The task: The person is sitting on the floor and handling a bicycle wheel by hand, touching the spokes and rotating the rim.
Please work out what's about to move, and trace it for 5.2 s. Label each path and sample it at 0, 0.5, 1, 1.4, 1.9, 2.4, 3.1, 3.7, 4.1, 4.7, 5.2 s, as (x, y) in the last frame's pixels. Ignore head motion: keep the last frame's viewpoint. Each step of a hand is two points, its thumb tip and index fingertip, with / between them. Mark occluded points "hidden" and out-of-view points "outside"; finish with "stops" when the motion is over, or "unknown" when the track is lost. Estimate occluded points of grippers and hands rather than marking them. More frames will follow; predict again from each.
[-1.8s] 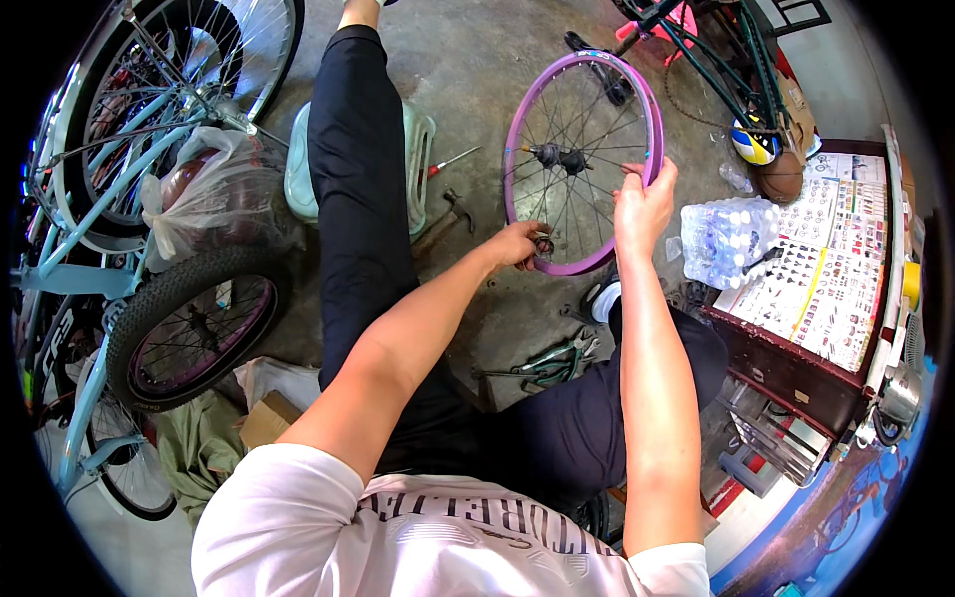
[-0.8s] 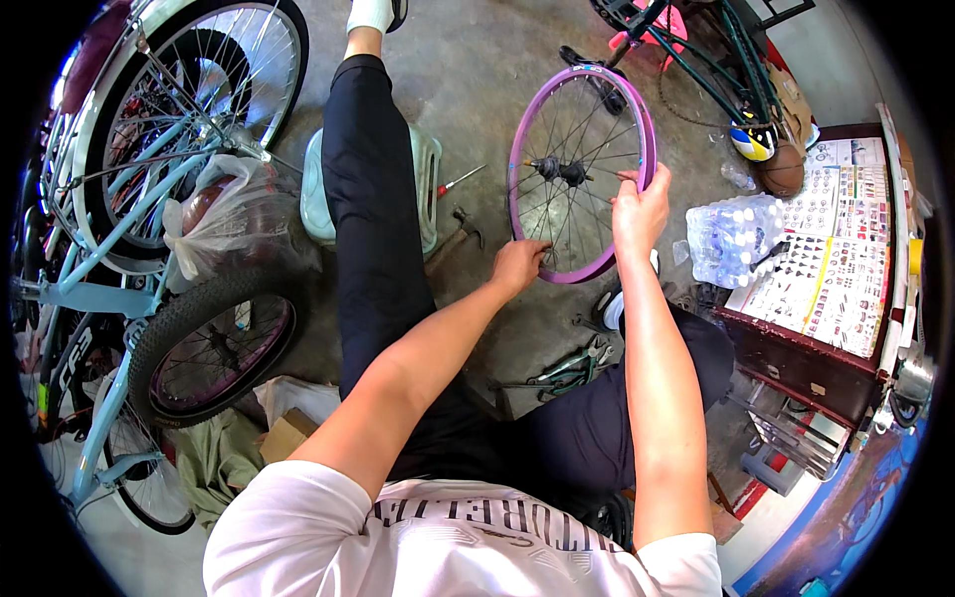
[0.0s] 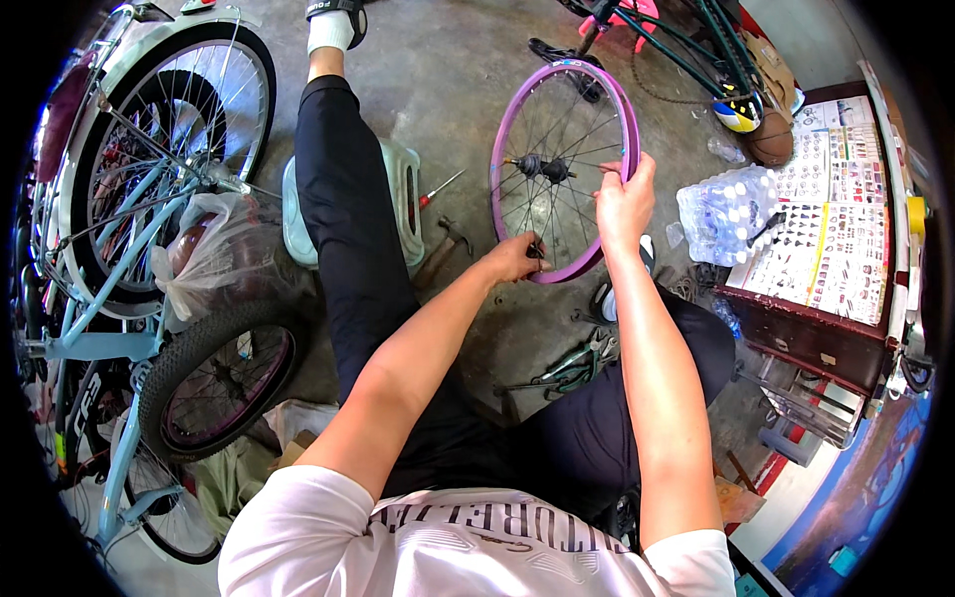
round metal spoke wrench: (536, 251) (528, 256) (530, 254) (536, 250) (537, 247) (528, 254) (539, 254) (538, 257) (534, 254) (542, 250) (513, 246)
left hand: (548, 267)/(540, 254) (525, 253)/(534, 246) (520, 250)/(533, 241) (536, 265)/(542, 250) (543, 264)/(535, 247) (525, 257)/(532, 241) (542, 268)/(549, 247) (529, 256)/(541, 246) (523, 254)/(535, 239) (550, 263)/(544, 253) (503, 244)/(510, 229)

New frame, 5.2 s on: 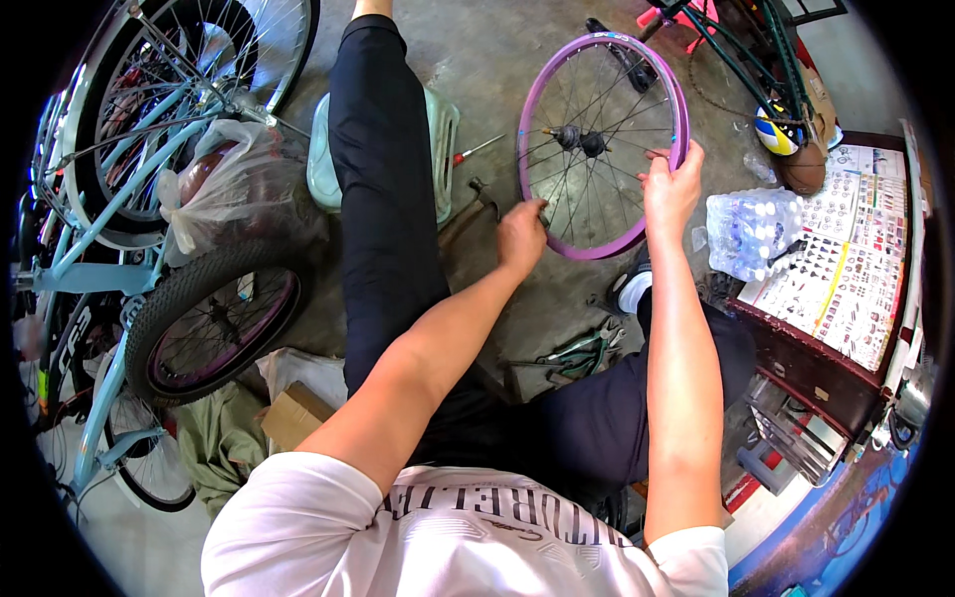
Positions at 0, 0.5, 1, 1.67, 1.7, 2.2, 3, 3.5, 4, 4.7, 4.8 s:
purple-rimmed bicycle wheel: (600, 145) (599, 144) (596, 141) (588, 133) (588, 131) (587, 119) (588, 114) (616, 154) stops
round metal spoke wrench: (543, 219) (522, 218) (519, 205) (543, 208) (544, 206) (615, 195) (510, 105) (562, 213) (579, 242) (571, 224) (556, 188)
left hand: (533, 215)/(542, 201) (514, 220)/(523, 210) (515, 205)/(521, 201) (541, 209)/(546, 205) (542, 209)/(548, 205) (610, 199)/(624, 194) (508, 112)/(517, 109) (554, 211)/(562, 207) (569, 238)/(586, 233) (563, 225)/(578, 217) (556, 194)/(565, 186)
right hand: (663, 159)/(676, 140) (664, 158)/(676, 138) (657, 150)/(672, 135) (639, 142)/(659, 119) (638, 143)/(660, 118) (649, 160)/(669, 135) (646, 147)/(663, 132) (676, 134)/(699, 117) (679, 176)/(690, 163) (683, 169)/(694, 162) (683, 166)/(694, 159)

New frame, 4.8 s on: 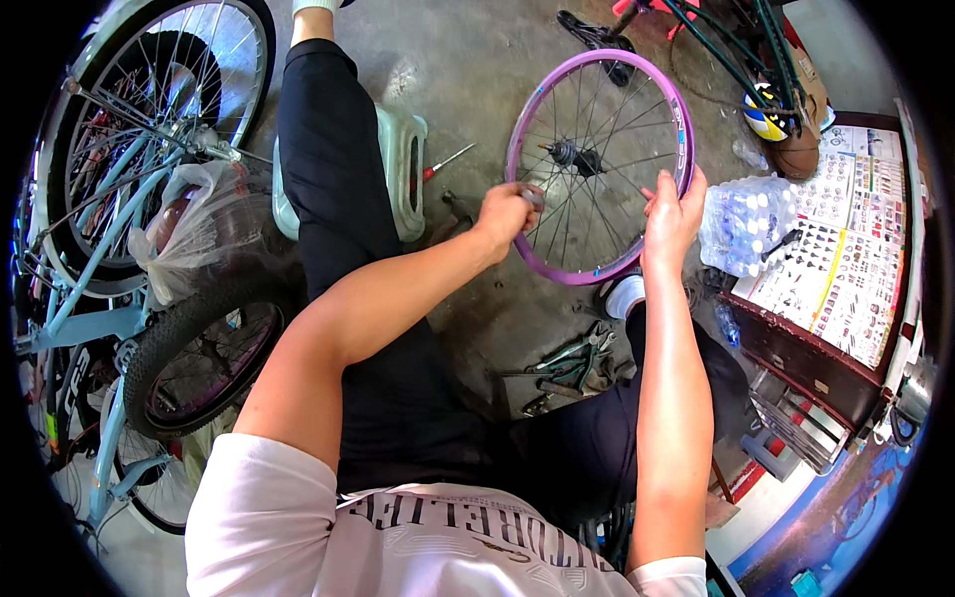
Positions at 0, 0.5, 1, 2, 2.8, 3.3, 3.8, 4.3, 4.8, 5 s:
round metal spoke wrench: (531, 199) (546, 171) (547, 167) (559, 256) (559, 257) (565, 255) stops
left hand: (531, 205)/(541, 195) (546, 168)/(561, 183) (548, 169)/(555, 184) (552, 253)/(567, 242) (549, 257)/(547, 245) (564, 253)/(570, 249) (575, 257)/(574, 251) (553, 252)/(563, 248) (572, 259)/(573, 257) (570, 258)/(572, 255)
right hand: (665, 171)/(677, 161) (653, 161)/(670, 149) (657, 161)/(670, 150) (652, 161)/(666, 148) (651, 157)/(666, 144) (652, 158)/(666, 146) (657, 159)/(669, 150) stops

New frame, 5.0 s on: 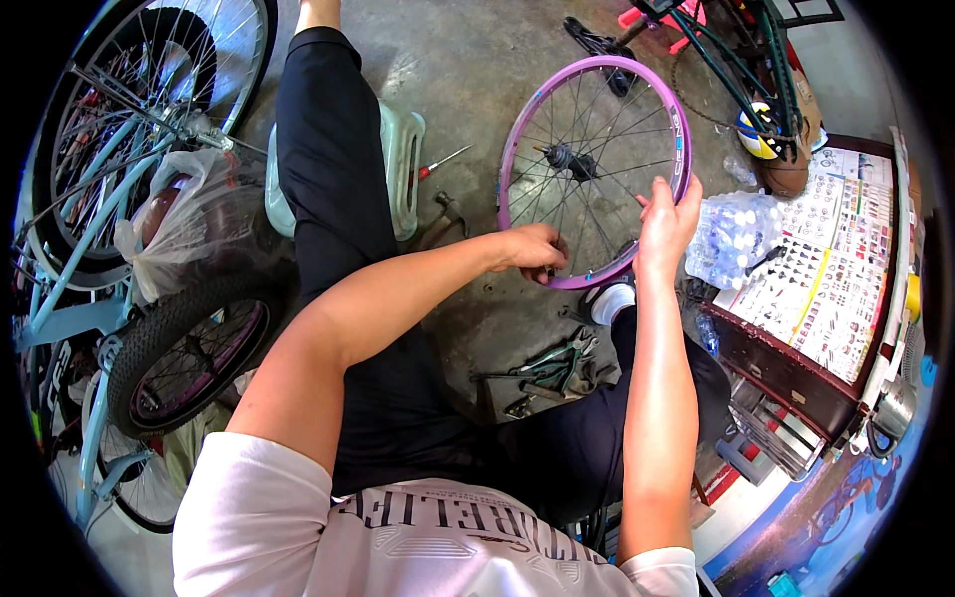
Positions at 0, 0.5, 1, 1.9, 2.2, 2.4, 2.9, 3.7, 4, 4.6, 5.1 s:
round metal spoke wrench: (560, 261) (557, 264) (556, 257) (557, 263) (553, 258) (561, 261) (565, 265) (557, 257) (542, 241) stops
left hand: (563, 266)/(564, 262) (553, 261)/(558, 263) (555, 263)/(558, 257) (548, 262)/(550, 249) (552, 264)/(559, 260) (559, 266)/(567, 260) (572, 258)/(575, 258) (548, 257)/(558, 247) (535, 240)/(551, 230) (538, 249)/(539, 239) (536, 251)/(539, 239)
right hand: (661, 178)/(671, 168) (657, 177)/(667, 166) (656, 177)/(665, 167) (649, 174)/(663, 162) (649, 173)/(662, 162) (643, 171)/(659, 158) (641, 165)/(658, 149) stops

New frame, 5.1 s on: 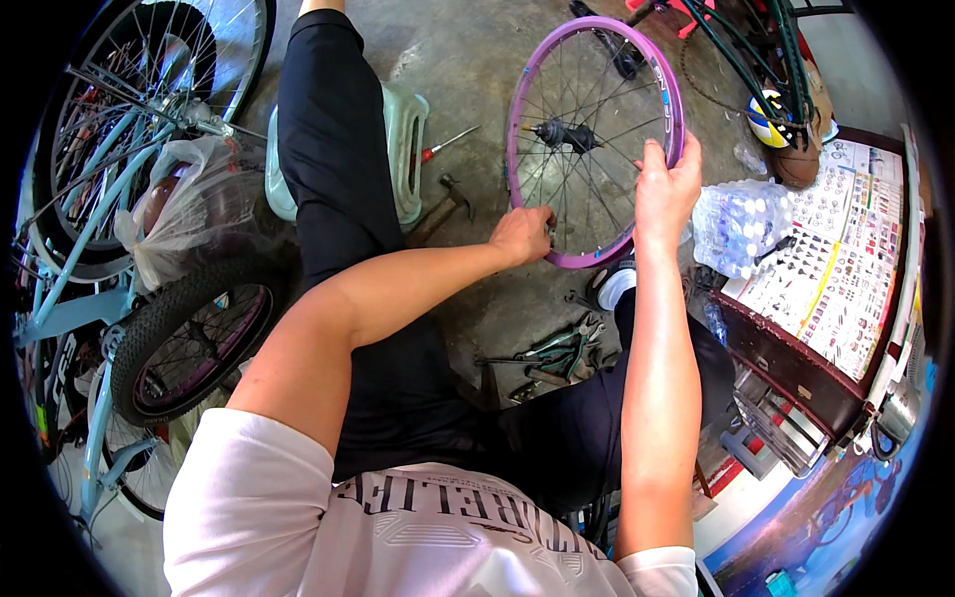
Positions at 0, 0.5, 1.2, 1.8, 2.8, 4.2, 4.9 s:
left hand: (542, 234)/(546, 222) (563, 241)/(558, 231) (561, 238)/(560, 229) (550, 237)/(555, 225) (543, 231)/(550, 219) (564, 240)/(560, 233) (536, 233)/(541, 224)

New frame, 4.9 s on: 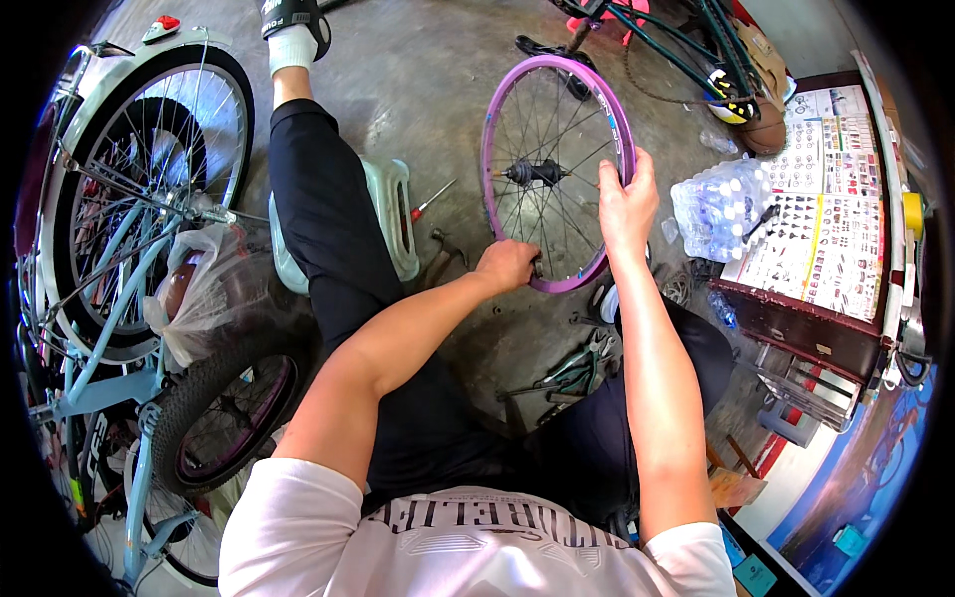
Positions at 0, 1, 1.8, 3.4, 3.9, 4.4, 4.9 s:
round metal spoke wrench: (534, 266) (532, 268) (531, 269) (535, 264) (493, 242) (515, 257) (519, 250)
left hand: (527, 266)/(531, 257) (524, 266)/(526, 259) (543, 269)/(537, 265) (534, 266)/(540, 262) (494, 261)/(486, 255) (512, 258)/(514, 251) (525, 261)/(525, 256)

